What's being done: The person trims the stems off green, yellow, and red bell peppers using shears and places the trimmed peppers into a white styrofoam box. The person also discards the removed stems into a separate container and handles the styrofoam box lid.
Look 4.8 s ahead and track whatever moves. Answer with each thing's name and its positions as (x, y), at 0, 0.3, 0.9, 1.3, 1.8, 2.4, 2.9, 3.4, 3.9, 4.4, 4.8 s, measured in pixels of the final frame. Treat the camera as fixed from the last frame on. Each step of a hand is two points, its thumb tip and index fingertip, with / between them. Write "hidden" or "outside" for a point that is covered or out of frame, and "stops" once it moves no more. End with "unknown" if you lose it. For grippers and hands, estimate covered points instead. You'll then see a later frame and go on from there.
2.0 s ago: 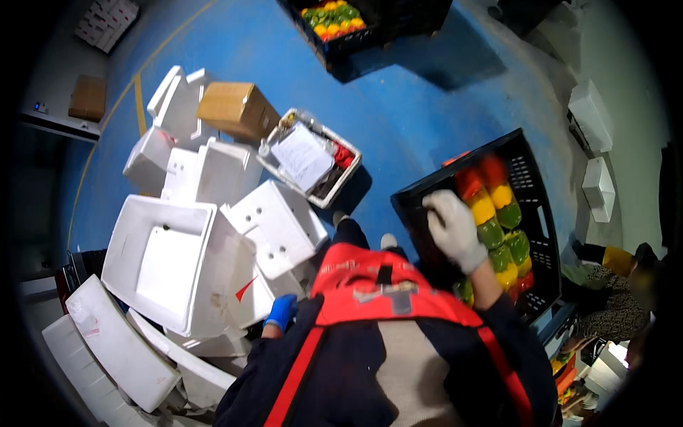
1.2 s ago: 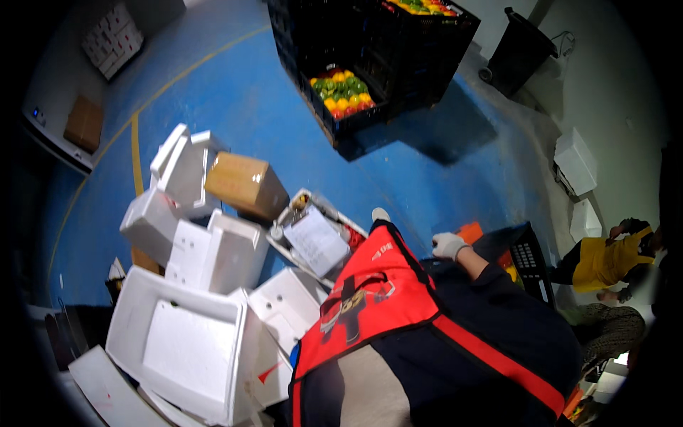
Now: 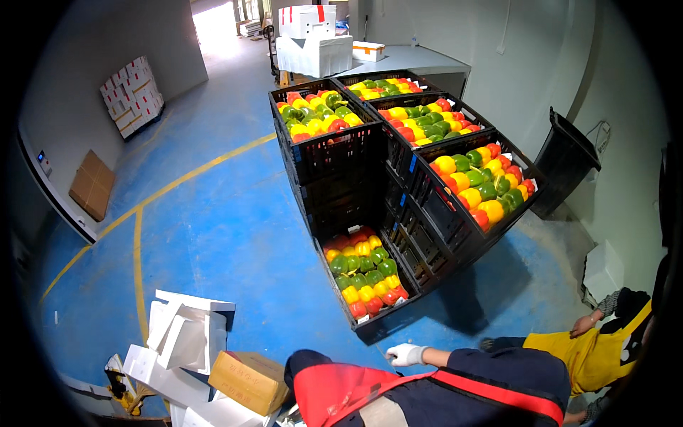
red tape strip: (291, 14) (291, 14) (291, 14) (291, 14) (291, 14) (291, 14) (300, 15) (305, 16) (306, 16) (307, 1) outside
left hand: (273, 411)/(276, 407) (249, 376)/(253, 375) (198, 221)/(200, 220) (183, 208)/(185, 211) (188, 128)/(189, 129) (238, 73)/(241, 72) (265, 52)/(267, 51) (278, 27)/(279, 23) (286, 25)/(283, 20) (282, 24)/(278, 18) (280, 20)/(278, 14)
right hand: (392, 363)/(388, 358) (349, 319)/(345, 314) (237, 181)/(236, 180) (222, 106)/(220, 106) (238, 64)/(240, 61) (293, 20)/(297, 16) (299, 17)/(300, 17) (298, 18)/(298, 15) (295, 17)/(295, 17) outside outside

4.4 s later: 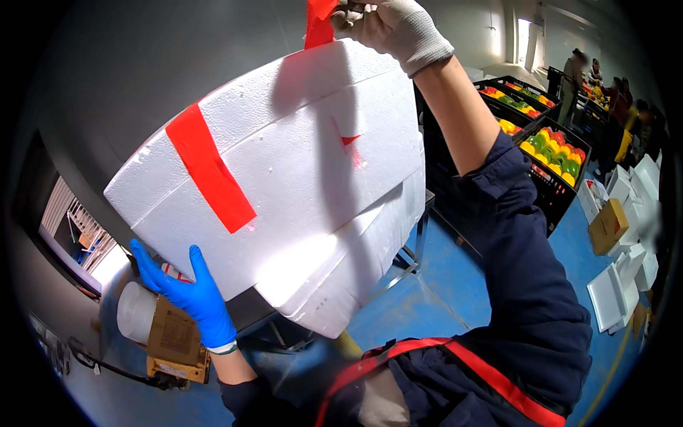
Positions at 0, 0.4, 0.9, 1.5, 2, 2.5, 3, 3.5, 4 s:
white styrofoam box lid: (261, 101) (261, 101) (261, 101) (261, 101) (261, 101) (261, 101) (261, 101) (261, 101) (287, 101)
red tape strip: (319, 21) (351, 3) (365, 80) stops
red tape strip: (209, 169) (209, 169) (209, 169) (209, 169) (209, 169) (217, 165) (172, 81) (183, 67) (183, 67)
left hand: (188, 246)/(139, 243) (162, 236)/(126, 222) (196, 229)/(144, 228) (217, 231)/(161, 235) (224, 241)/(169, 236) (222, 235)/(166, 240) (190, 224)/(120, 211) (188, 169)/(176, 124) (158, 203)/(147, 169)
right hand: outside outside (241, 163)/(227, 129) (226, 171)/(218, 154) (245, 167)/(257, 149) (233, 160)/(243, 160) (178, 35)/(182, 34) (214, 5)/outside (400, 32)/(395, 27)

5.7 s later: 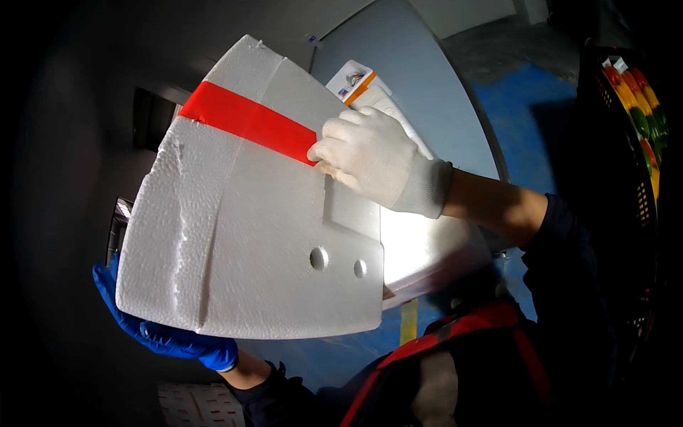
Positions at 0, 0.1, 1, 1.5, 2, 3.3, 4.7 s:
white styrofoam box lid: (187, 181) hidden hidden hidden (172, 195) (171, 151) (173, 208)
red tape strip: hidden hidden hidden hidden hidden (119, 279) (193, 223)
long red tape strip: (251, 121) (254, 115) (211, 122) (194, 133) (228, 121) (228, 18) hidden
right hand: (327, 170)/(324, 156) (329, 169)/(327, 157) (345, 171)/(352, 169) (334, 178)/(339, 173) (297, 107)/(303, 94) outside unknown

